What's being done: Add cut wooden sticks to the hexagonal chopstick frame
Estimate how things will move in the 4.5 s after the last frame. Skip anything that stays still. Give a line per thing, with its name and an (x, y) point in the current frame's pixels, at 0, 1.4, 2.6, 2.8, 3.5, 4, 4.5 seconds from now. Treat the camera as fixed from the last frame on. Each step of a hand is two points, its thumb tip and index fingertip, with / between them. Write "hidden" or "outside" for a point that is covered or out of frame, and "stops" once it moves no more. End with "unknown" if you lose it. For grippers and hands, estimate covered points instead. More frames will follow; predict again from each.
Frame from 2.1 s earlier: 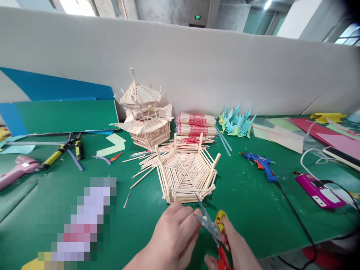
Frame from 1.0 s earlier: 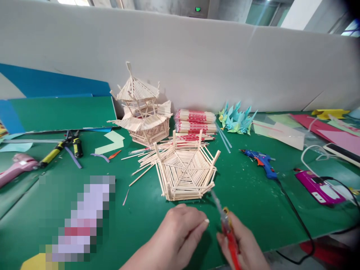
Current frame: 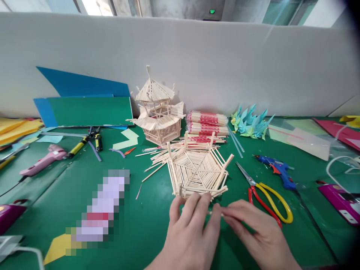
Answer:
short wooden stick: (213, 214) (205, 187) (205, 185) (205, 185) (195, 186) stops
left hand: (215, 223)/(217, 220) (203, 184)/(202, 209) (205, 182)/(203, 203) (205, 182)/(203, 202) (187, 202)/(187, 203) (186, 187)/(191, 185) (187, 186)/(191, 190)
right hand: (229, 218)/(222, 214) (220, 192)/(216, 187) (217, 190)/(216, 186) (218, 189)/(215, 186) (210, 190)/(202, 190) stops

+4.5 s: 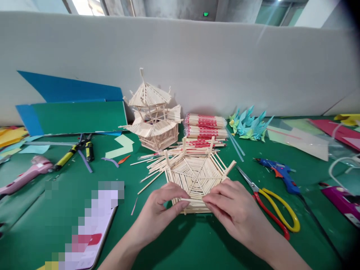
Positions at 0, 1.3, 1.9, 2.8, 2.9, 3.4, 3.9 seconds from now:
red and yellow handled scissors: (262, 196) (262, 196) (262, 196) (262, 196) (262, 196) (262, 197) (300, 212)
short wooden stick: (196, 200) (203, 201) (214, 201) (230, 241) (228, 245) (233, 237) (224, 254)
left hand: (188, 202)/(193, 206) (185, 200)/(190, 205) (205, 204)/(209, 206) (220, 241)/(227, 238) (224, 249)/(229, 255) (240, 236)/(244, 244) (228, 225)/(235, 229)
right hand: (212, 204)/(203, 204) (223, 207)/(221, 206) (222, 207)/(218, 200) (252, 245)/(242, 216) (241, 248)/(237, 249) (279, 209)/(274, 200) (312, 225)/(290, 212)

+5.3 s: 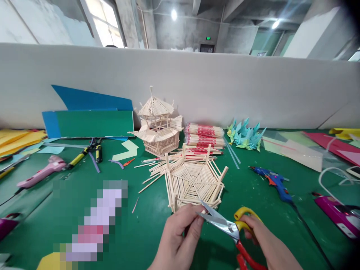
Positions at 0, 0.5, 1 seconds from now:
short wooden stick: (201, 214) (200, 212) (197, 207)
left hand: (201, 220)/(211, 217) (197, 220)/(206, 226) (195, 214)/(203, 219)

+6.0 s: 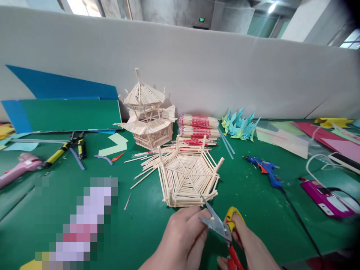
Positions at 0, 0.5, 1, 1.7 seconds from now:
short wooden stick: (211, 219) (204, 224) (205, 219) hidden
left hand: (205, 225)/(221, 232) (211, 225)/(228, 243) (206, 219)/(225, 234) (204, 226)/(211, 227)
right hand: (226, 259)/(222, 221) (229, 263)/(223, 222) (229, 243)/(221, 229) (228, 247)/(219, 232)

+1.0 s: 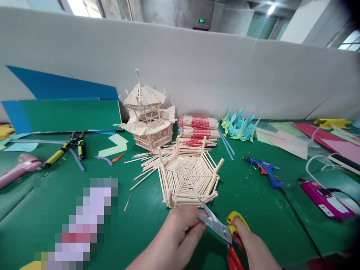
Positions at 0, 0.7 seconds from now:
left hand: (206, 220)/(225, 235) (204, 227)/(211, 228)

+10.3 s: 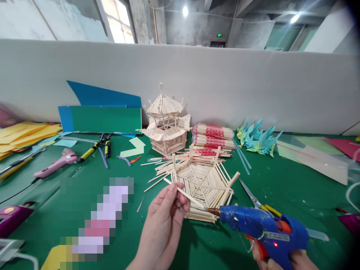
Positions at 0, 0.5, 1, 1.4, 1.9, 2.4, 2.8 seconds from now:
short wooden stick: (186, 195) (188, 199) (180, 212) (203, 213) (221, 215) (221, 210) (223, 209)
blue hot glue gun: hidden (315, 188) (284, 190) (291, 201) stops
left hand: (180, 185)/(183, 187) (183, 193)/(188, 194) (188, 206)/(187, 223) (214, 212)/(206, 228) (216, 219)/(211, 222) (214, 213)/(212, 219) (215, 212)/(209, 214)

